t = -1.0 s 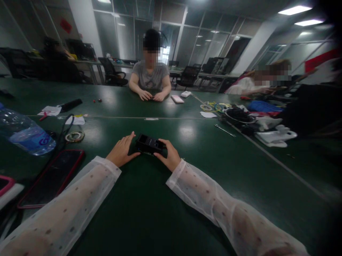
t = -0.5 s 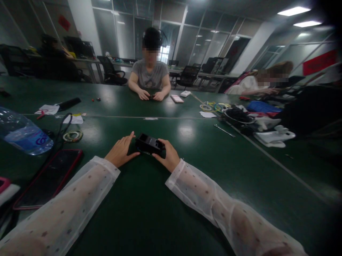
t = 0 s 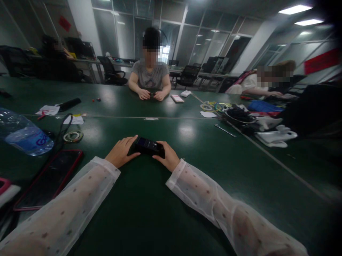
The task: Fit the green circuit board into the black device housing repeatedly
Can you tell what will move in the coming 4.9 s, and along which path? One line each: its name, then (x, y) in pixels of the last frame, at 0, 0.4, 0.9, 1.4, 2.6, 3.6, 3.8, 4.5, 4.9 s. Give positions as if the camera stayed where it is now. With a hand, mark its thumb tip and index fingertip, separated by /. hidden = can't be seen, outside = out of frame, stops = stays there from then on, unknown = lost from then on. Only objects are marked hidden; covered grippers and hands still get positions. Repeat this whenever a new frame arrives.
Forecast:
black device housing: (150, 146) (150, 147) (150, 148) (150, 147) (164, 139) (163, 135) (156, 139) (151, 144) (151, 144)
left hand: (140, 153)/(138, 135) (139, 153)/(139, 136) (139, 153)/(138, 141) stops
right hand: (154, 156)/(156, 143) (155, 156)/(157, 143) (155, 156)/(155, 143) (155, 155)/(156, 142) (166, 146)/(172, 135) (165, 143)/(172, 135) (160, 147)/(166, 136) (154, 152)/(158, 140) (154, 153)/(158, 141)

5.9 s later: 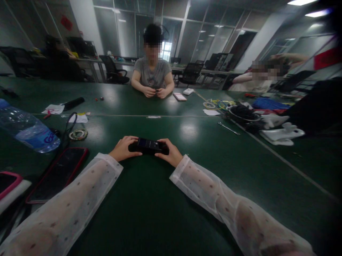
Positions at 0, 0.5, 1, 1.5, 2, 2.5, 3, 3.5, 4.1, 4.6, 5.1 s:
black device housing: (152, 146) (154, 145) (161, 135) (167, 137) (166, 138) (163, 139) (158, 137) (153, 141) (151, 146) stops
left hand: (141, 154)/(140, 142) (141, 154)/(140, 142) (141, 152)/(140, 143) (140, 149)/(140, 141) (139, 148)/(140, 140) (138, 148)/(140, 140) (138, 148)/(140, 140) (139, 150)/(140, 142) (140, 153)/(140, 140) stops
right hand: (156, 155)/(158, 142) (157, 152)/(160, 140) (163, 144)/(170, 135) (167, 143)/(174, 136) (167, 144)/(173, 136) (165, 145)/(169, 137) (163, 146)/(168, 134) (159, 149)/(163, 137) (156, 154)/(157, 140) stops

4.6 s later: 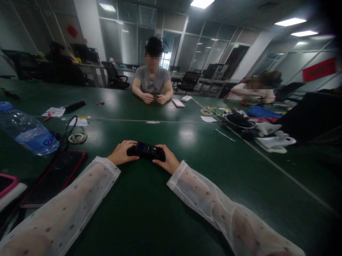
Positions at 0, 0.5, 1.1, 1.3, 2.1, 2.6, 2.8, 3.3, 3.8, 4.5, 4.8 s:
black device housing: (149, 151) (149, 151) (150, 151) (150, 151) (150, 151) (159, 141) (165, 138) (163, 143) (164, 139) (151, 148) (151, 148)
right hand: (154, 161)/(155, 147) (154, 160)/(156, 146) (154, 159)/(156, 145) (154, 159)/(157, 145) (154, 160)/(156, 147) (161, 150)/(168, 140) (166, 146)/(173, 139) (164, 150)/(171, 140) (165, 147)/(172, 139) (155, 156)/(159, 144) (155, 156)/(159, 144)

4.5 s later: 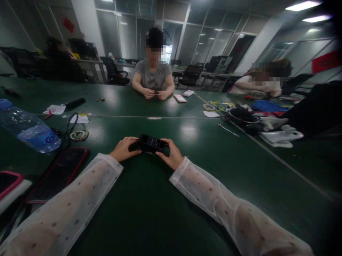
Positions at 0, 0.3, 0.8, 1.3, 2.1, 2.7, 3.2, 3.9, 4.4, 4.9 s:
black device housing: (153, 144) (153, 144) (152, 147) (151, 147) (151, 147) (151, 147) (153, 145) (166, 136) (164, 139) (164, 139)
right hand: (157, 153)/(161, 140) (158, 153)/(161, 140) (156, 155)/(158, 142) (156, 156)/(158, 143) (156, 156)/(158, 143) (156, 156)/(158, 143) (157, 154)/(160, 142) (166, 144)/(173, 137) stops

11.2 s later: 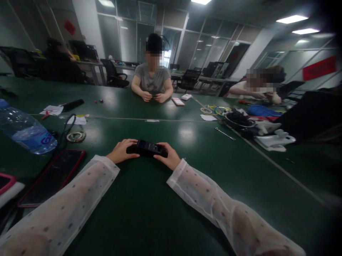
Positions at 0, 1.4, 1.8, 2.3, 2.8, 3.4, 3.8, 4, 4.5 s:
black device housing: (152, 148) (164, 141) (163, 141) (154, 142) (151, 148) (149, 149) (151, 148) (155, 144) (164, 140)
right hand: (155, 157)/(157, 145) (164, 149)/(171, 140) (164, 148)/(170, 140) (157, 152)/(163, 140) (153, 156)/(156, 144) (153, 159)/(155, 146) (153, 157)/(157, 145) (155, 153)/(161, 141) (164, 147)/(170, 140)

